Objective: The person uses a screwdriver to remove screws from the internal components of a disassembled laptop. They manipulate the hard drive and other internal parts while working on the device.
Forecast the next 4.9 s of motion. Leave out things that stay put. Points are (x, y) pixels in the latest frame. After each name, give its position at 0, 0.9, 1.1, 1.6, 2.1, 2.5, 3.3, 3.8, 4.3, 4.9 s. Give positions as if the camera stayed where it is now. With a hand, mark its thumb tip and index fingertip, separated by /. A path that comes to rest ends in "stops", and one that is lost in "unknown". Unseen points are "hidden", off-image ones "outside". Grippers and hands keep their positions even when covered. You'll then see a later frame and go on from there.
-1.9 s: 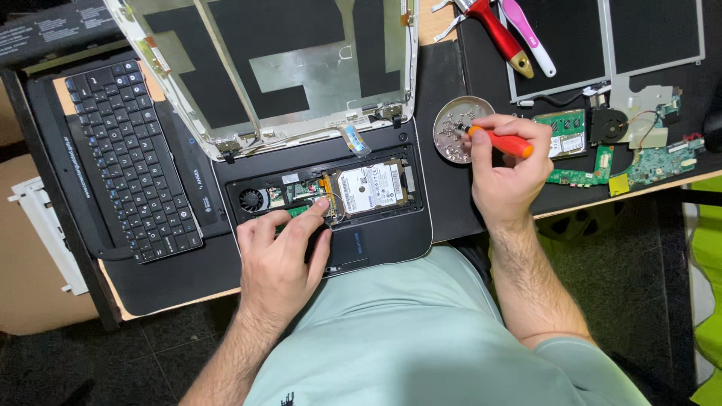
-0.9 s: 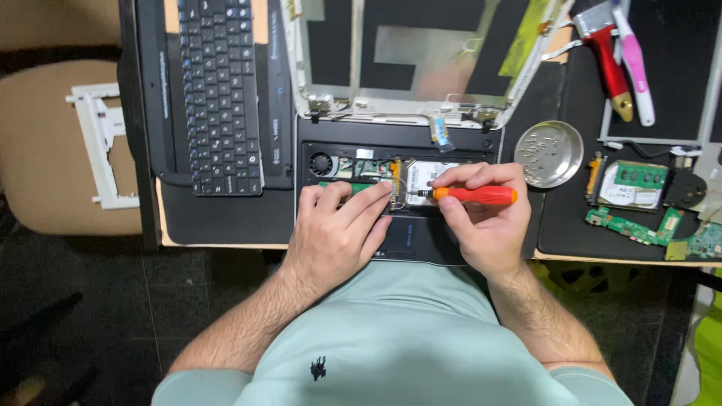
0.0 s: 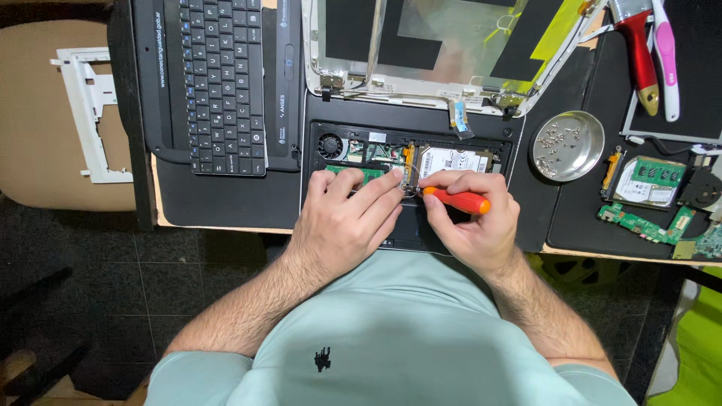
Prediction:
right hand: (428, 193)/(453, 190) (427, 191)/(451, 190) (428, 192)/(452, 192) (425, 192)/(447, 194) (428, 189)/(451, 186) (424, 191)/(448, 189) (441, 200)/(429, 205) (412, 187)/(453, 200) (441, 198)/(433, 200) (440, 195)/(435, 199)

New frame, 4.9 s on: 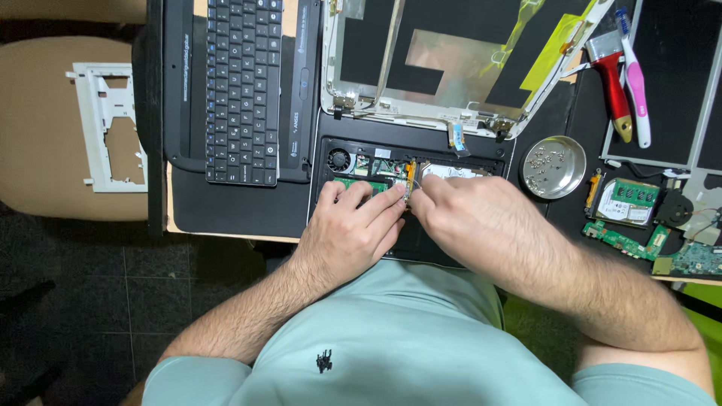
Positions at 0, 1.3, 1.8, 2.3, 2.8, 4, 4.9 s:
orange-red handled screwdriver: hidden (459, 222) (524, 232) (523, 222) stops
left hand: (401, 214)/(401, 203) (402, 216)/(394, 210) (410, 207)/(407, 204) (408, 202)/(406, 202) (410, 196)/(408, 198) (407, 196)/(402, 194) (412, 199)/(409, 189)
right hand: (441, 207)/(437, 211) (454, 229)/(469, 227) (512, 217)/(519, 221) (512, 209)/(518, 216) (426, 198)/(425, 198) (427, 190)/(427, 192) (423, 189)/(428, 191)

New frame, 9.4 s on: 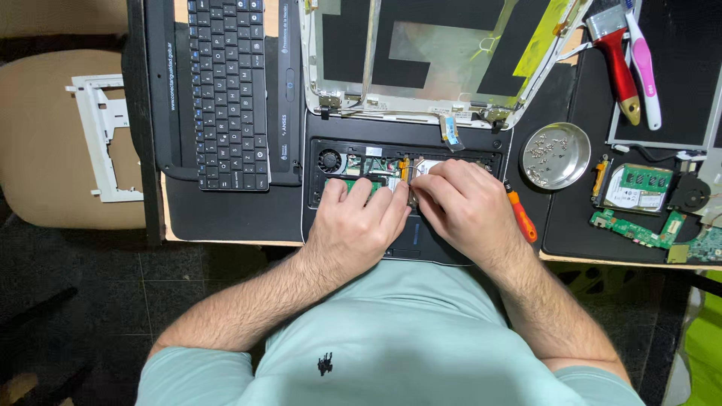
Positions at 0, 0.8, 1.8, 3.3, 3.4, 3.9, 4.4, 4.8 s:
orange-red handled screwdriver: (521, 214) (521, 214) (521, 214) (586, 170) (584, 168) (604, 175) (601, 178) (476, 152)
left hand: (407, 203)/(405, 185) (406, 207)/(404, 186) (415, 210)/(408, 176) (407, 209)/(390, 219) (407, 209)/(391, 219) (405, 207)/(390, 216) (406, 203)/(392, 173) (402, 203)/(381, 160)
right hand: (419, 186)/(418, 184) (423, 182)/(423, 180) (452, 213)/(451, 214) (603, 160)/(617, 162) (603, 159)/(617, 161) (626, 170)/(639, 169) (626, 177)/(639, 169) (462, 156)/(484, 133)

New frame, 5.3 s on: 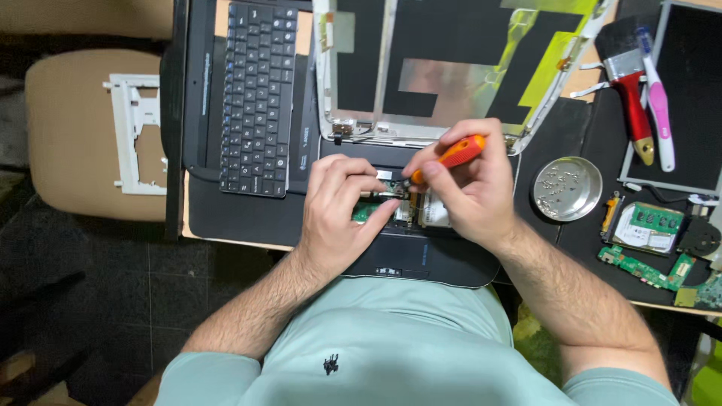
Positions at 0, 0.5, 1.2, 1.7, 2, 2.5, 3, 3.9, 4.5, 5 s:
orange-red handled screwdriver: (448, 158) (445, 165) (439, 180) (436, 188) (434, 187) (426, 182) (415, 182) stops
right hand: (426, 161)/(445, 140) (419, 168)/(438, 145) (414, 181)/(435, 163) (412, 189)/(433, 173) (410, 191)/(430, 176) (405, 183)/(423, 163) (398, 181)/(412, 161) stops

